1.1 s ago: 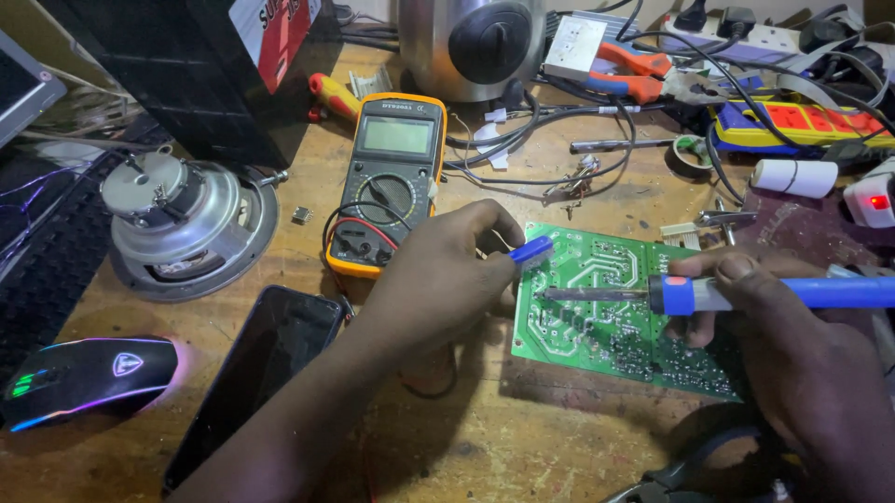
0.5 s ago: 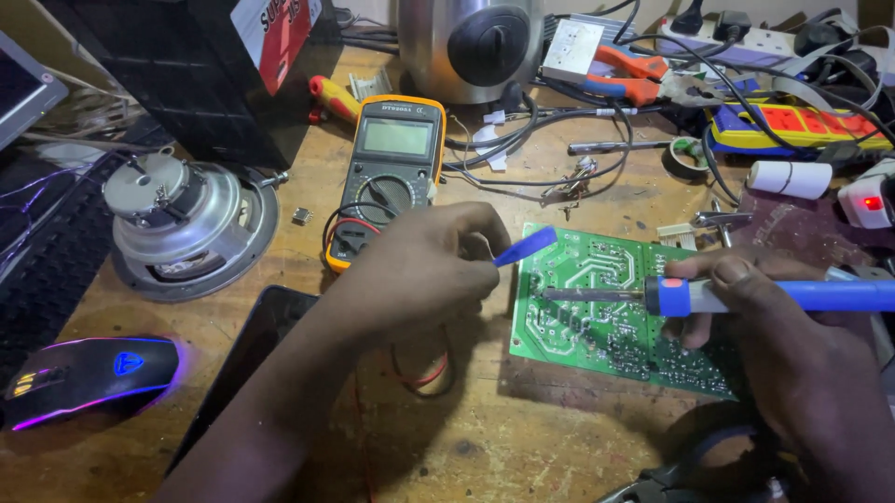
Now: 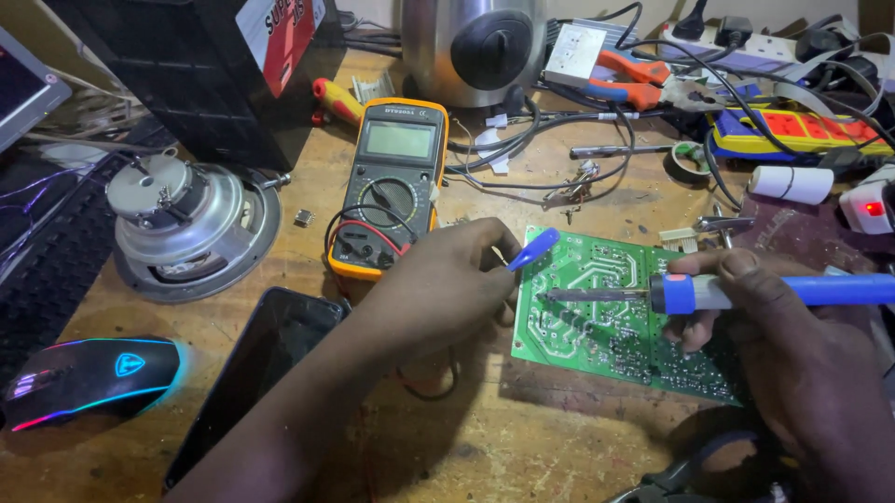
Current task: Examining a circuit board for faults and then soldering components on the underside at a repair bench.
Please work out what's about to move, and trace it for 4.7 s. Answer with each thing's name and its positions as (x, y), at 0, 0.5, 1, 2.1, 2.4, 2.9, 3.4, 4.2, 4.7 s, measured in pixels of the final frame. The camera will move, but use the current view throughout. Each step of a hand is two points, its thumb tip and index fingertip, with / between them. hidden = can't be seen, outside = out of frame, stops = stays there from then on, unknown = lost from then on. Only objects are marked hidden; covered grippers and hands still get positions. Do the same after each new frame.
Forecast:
blue soldering iron: (727, 293) (727, 296) (725, 295) (729, 304) (726, 309) (728, 313) (719, 327) (727, 306) (726, 303)
left hand: (509, 273)/(517, 284) (517, 268)/(520, 274) (511, 268)/(524, 273) (484, 266)/(507, 272) (483, 265)/(506, 263) (480, 273)/(509, 271) (483, 274)/(517, 271) (472, 277)/(513, 273) (475, 278)/(515, 274)
right hand: (727, 252)/(670, 272) (721, 257)/(663, 270) (723, 255)/(666, 271) (726, 281)/(691, 296) (713, 293)/(682, 285) (718, 297)/(688, 293) (702, 324)/(682, 330) (721, 292)/(688, 289) (719, 274)/(677, 285)

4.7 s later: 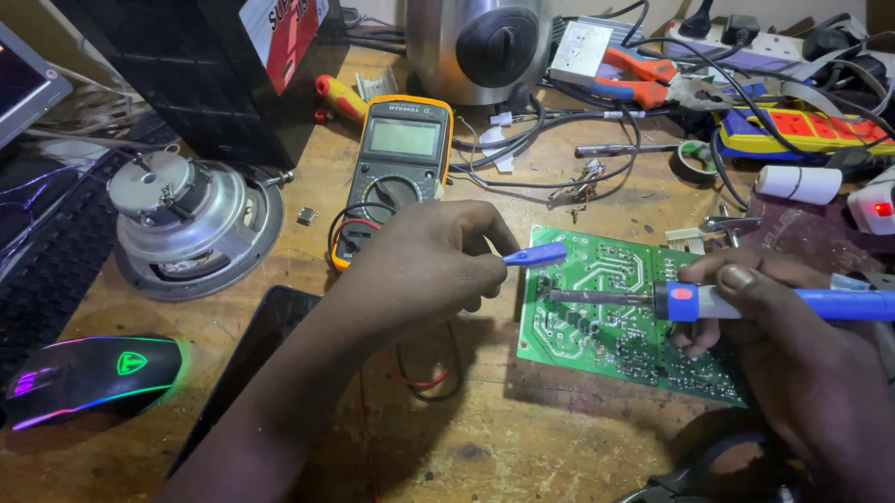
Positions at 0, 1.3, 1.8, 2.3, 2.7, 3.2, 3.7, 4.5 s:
blue soldering iron: (733, 303) (730, 294) (749, 281) (756, 285) (757, 281) (751, 294) (755, 296) (756, 299)
blue plastic pry tool: (519, 257) (521, 263) (504, 274) (493, 245) (530, 252) (526, 251) (536, 259) (533, 289)
left hand: (480, 277)/(520, 273) (482, 279)/(518, 275) (468, 279)/(500, 294) (460, 254)/(476, 254) (505, 270)/(529, 261) (511, 271)/(531, 244) (512, 272)/(525, 267) (507, 299)/(518, 298)
right hand: (726, 274)/(683, 285) (705, 268)/(678, 275) (753, 254)/(709, 266) (754, 264)/(708, 264) (747, 262)/(712, 260) (748, 267)/(706, 283) (746, 264)/(717, 284) (737, 274)/(725, 298)

